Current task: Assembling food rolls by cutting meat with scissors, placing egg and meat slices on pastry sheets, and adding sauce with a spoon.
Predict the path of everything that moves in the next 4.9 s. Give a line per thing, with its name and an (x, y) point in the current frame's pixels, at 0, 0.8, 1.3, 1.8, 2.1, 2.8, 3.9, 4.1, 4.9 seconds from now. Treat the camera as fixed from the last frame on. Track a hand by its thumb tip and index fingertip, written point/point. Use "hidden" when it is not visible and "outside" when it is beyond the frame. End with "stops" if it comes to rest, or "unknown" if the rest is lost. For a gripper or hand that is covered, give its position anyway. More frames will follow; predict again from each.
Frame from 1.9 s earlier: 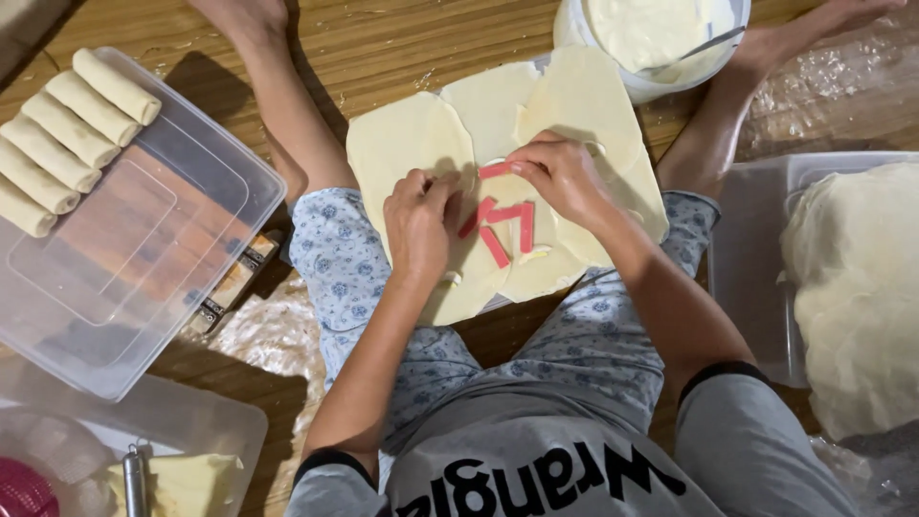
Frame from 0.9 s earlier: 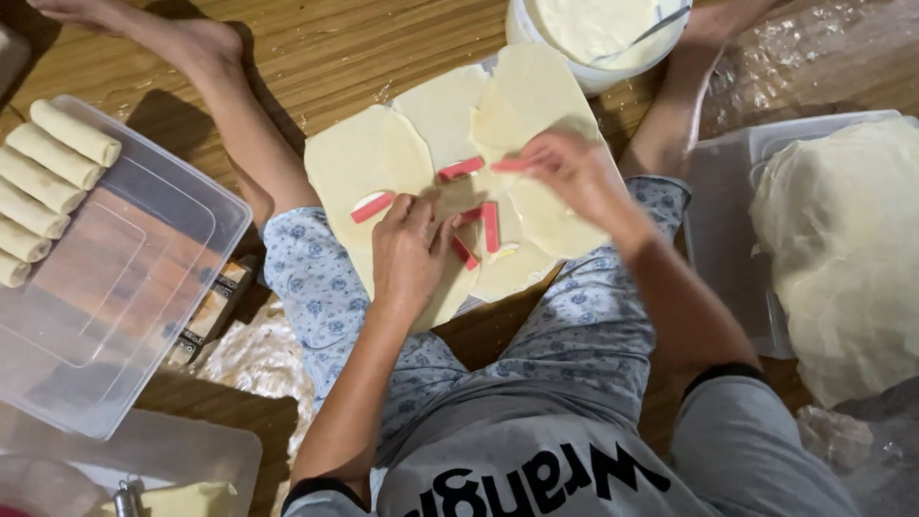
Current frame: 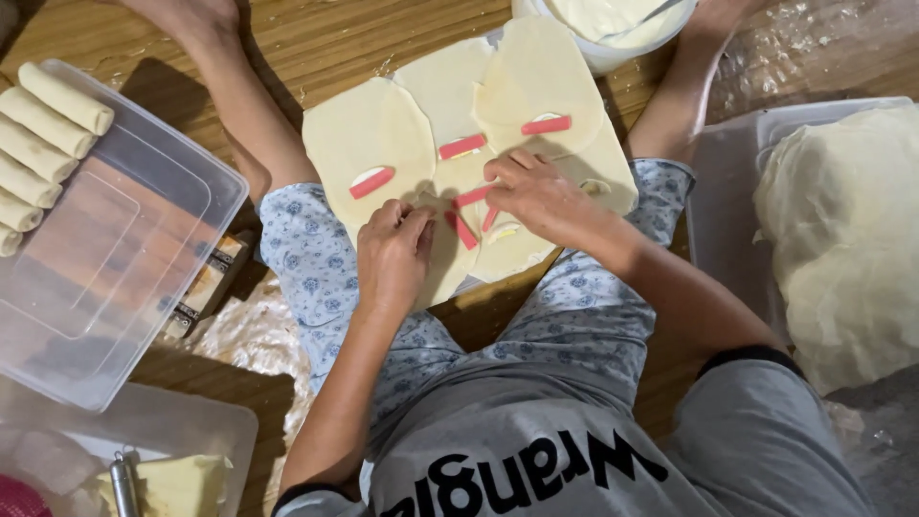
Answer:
pink meat strip: (491, 217) (586, 195) stops
pink meat strip: (474, 195) (485, 196) (418, 270) (415, 269) (413, 269) hidden (413, 276) stops
pink meat strip: (462, 230) (462, 230) (456, 223) (454, 222) (504, 204) (499, 241) (510, 236) stops
metal spoon: hidden hidden hidden hidden hidden hidden (637, 21) (621, 21) (554, 21)
left hand: (432, 221)/(431, 217) (466, 208)/(459, 205) (402, 281)/(399, 274) (397, 282)/(390, 281) (401, 282)/(387, 278) (461, 263)/(445, 261) (412, 234)/(408, 221) (296, 242)/(294, 231) (310, 234)/(298, 216)
right hand: (499, 202)/(494, 211) (591, 188)/(593, 182) (453, 243)/(460, 226) (458, 238)/(462, 230) (500, 213)/(502, 204) (498, 240)/(506, 233) outside (662, 23)/(657, 24) (583, 25)/(571, 26)

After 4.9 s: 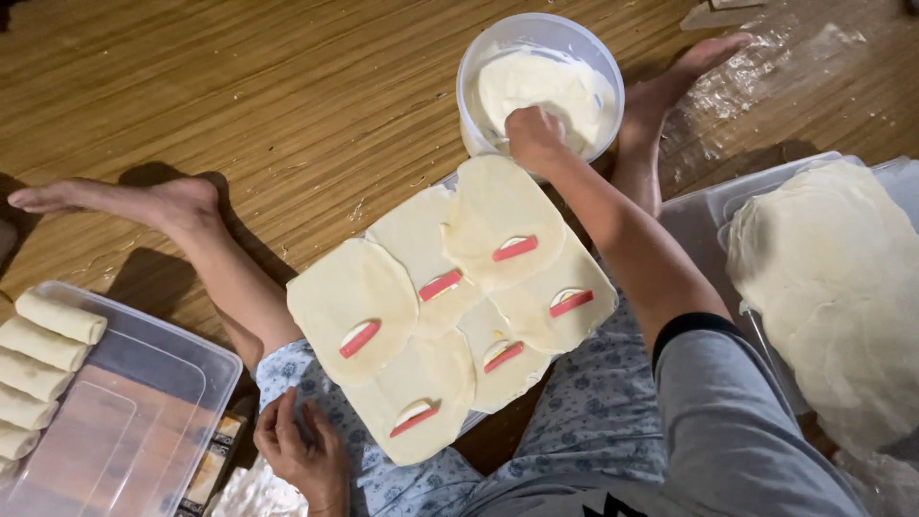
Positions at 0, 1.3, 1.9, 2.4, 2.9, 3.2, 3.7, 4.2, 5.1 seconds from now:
metal spoon: (503, 139) (545, 238) (549, 189) (538, 157) (528, 129) (487, 221) (462, 270) (460, 265) hidden
right hand: (528, 145)/(518, 146) (589, 250)/(583, 247) (584, 207)/(577, 209) (555, 152)/(544, 160) (552, 138)/(546, 139) (521, 217)/(515, 218) (502, 269)/(496, 267) (501, 269)/(488, 267) (533, 146)/(523, 152)

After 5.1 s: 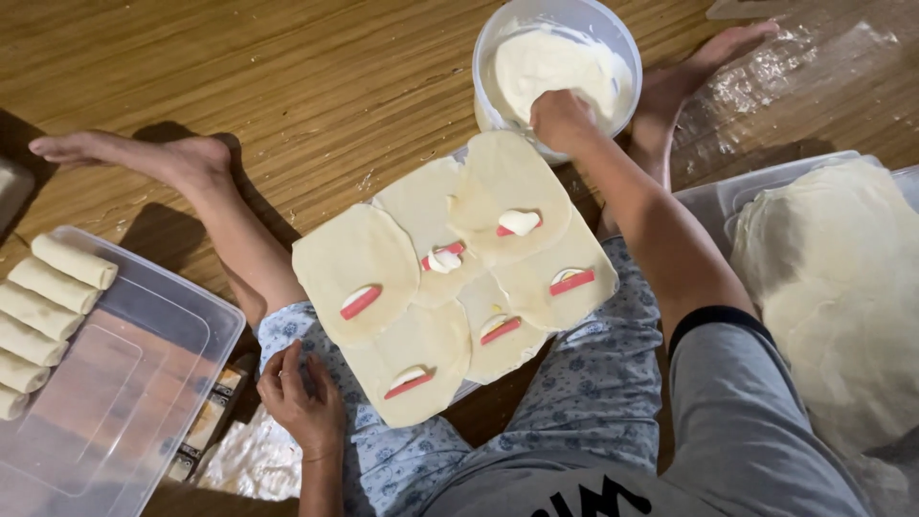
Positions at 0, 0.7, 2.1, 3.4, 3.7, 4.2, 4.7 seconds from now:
metal spoon: hidden (519, 106) (361, 288) (557, 131) (554, 131) (545, 126) (557, 114)
left hand: (307, 353)/(296, 343) (305, 357)/(294, 344) (279, 375)/(268, 362) (301, 356)/(292, 343) stops
right hand: (548, 125)/(537, 130) (542, 110)/(537, 116) (401, 283)/(392, 281) (597, 130)/(584, 133) (579, 121)/(569, 135) (577, 130)/(570, 143) (580, 125)/(579, 124)

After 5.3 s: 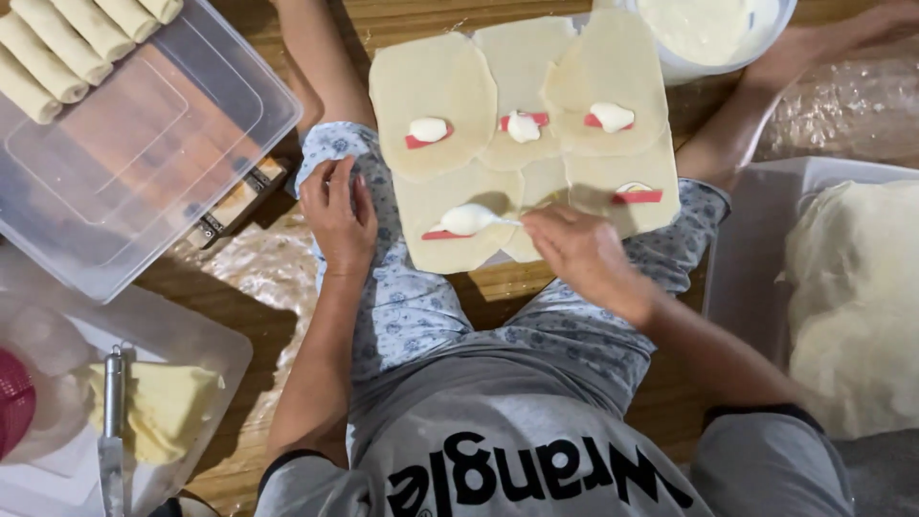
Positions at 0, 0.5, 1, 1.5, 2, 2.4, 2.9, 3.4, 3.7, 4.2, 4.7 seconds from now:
metal spoon: (492, 220) (474, 228) (476, 227) (476, 228) (487, 215) (603, 96) (658, 32) (673, 9) (682, 2) outside (601, 198)
left hand: (357, 176)/(353, 157) (351, 177)/(345, 158) (351, 179)/(346, 159) (351, 179)/(347, 160) (355, 176)/(351, 157) (364, 172)/(362, 151) (372, 166)/(370, 147) (370, 165)/(370, 145) (368, 168)/(369, 146) (369, 168)/(369, 150) (372, 172)/(373, 152)
right hand: (533, 226)/(519, 222) (517, 237)/(505, 232) (521, 240)/(511, 233) (520, 240)/(510, 234) (526, 236)/(518, 229) (626, 158)/(627, 162) (693, 45)/(683, 42) (700, 22)/(692, 27) (712, 20)/(697, 21) (714, 22)/(711, 25) (638, 214)/(632, 209)

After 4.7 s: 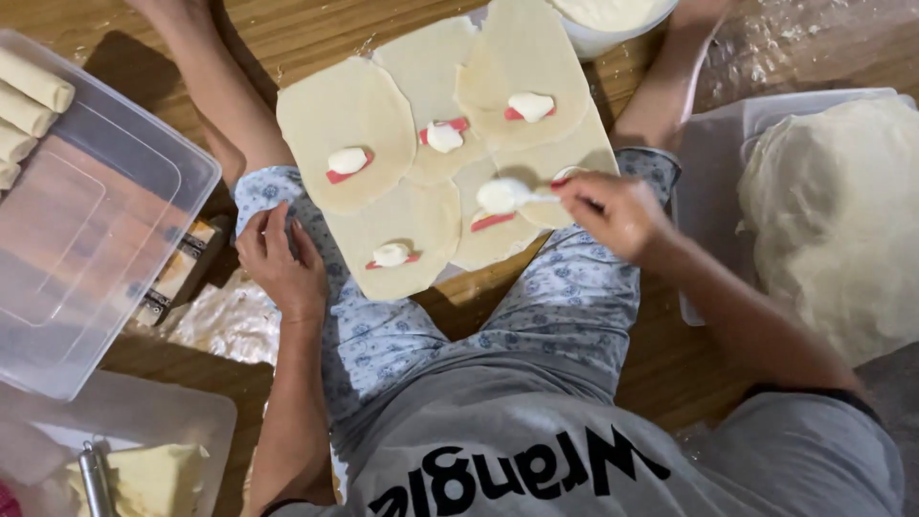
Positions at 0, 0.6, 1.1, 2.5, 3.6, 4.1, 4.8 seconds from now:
metal spoon: (528, 197) (517, 213) (527, 209) outside (617, 183) (625, 173) (644, 5)
right hand: (568, 205)/(561, 201) (560, 221)/(554, 219) (562, 219)/(553, 213) outside/(615, 3) (651, 194)/(658, 194) (661, 196)/(667, 192) (675, 35)/(674, 46)

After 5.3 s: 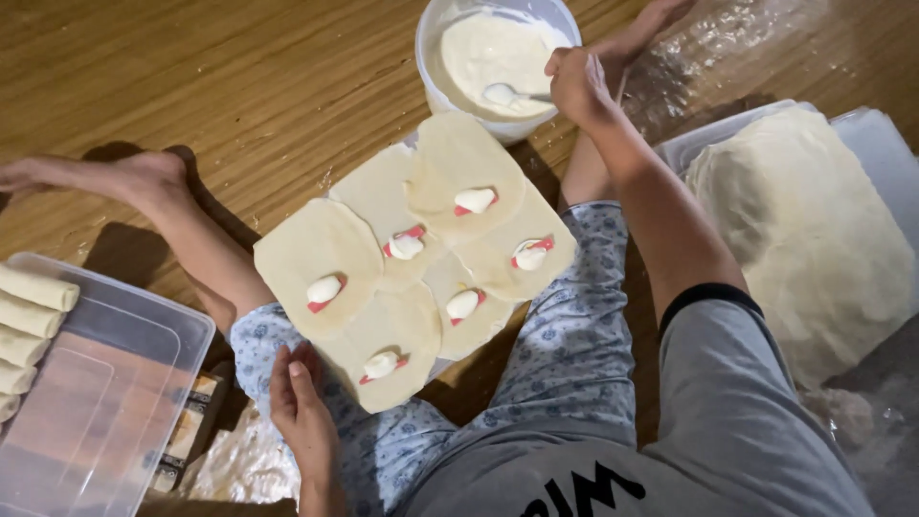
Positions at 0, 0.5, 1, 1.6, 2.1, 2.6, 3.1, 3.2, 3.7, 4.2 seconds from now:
plastic tray covered with pastry sheets: (415, 261) (415, 261) (415, 261) (422, 262) (423, 280) (407, 266) (410, 280) (426, 296) (426, 296) (388, 264)
left hand: (294, 366)/(283, 347) (299, 366)/(321, 350) (294, 353)/(314, 347) (302, 361)/(313, 348) (318, 381)/(331, 364) (299, 367)/(313, 360) (346, 419)/(352, 413) (377, 439)/(381, 425) (360, 438)/(345, 428) (318, 384)/(342, 373)
right hand: (569, 79)/(548, 76) (569, 100)/(561, 92) (566, 161)/(565, 167) (656, 265)/(641, 259) (585, 192)/(566, 200) (552, 169)/(527, 191) (583, 177)/(563, 185) (594, 179)/(573, 182) (580, 202)/(549, 209) (545, 211)/(512, 221)

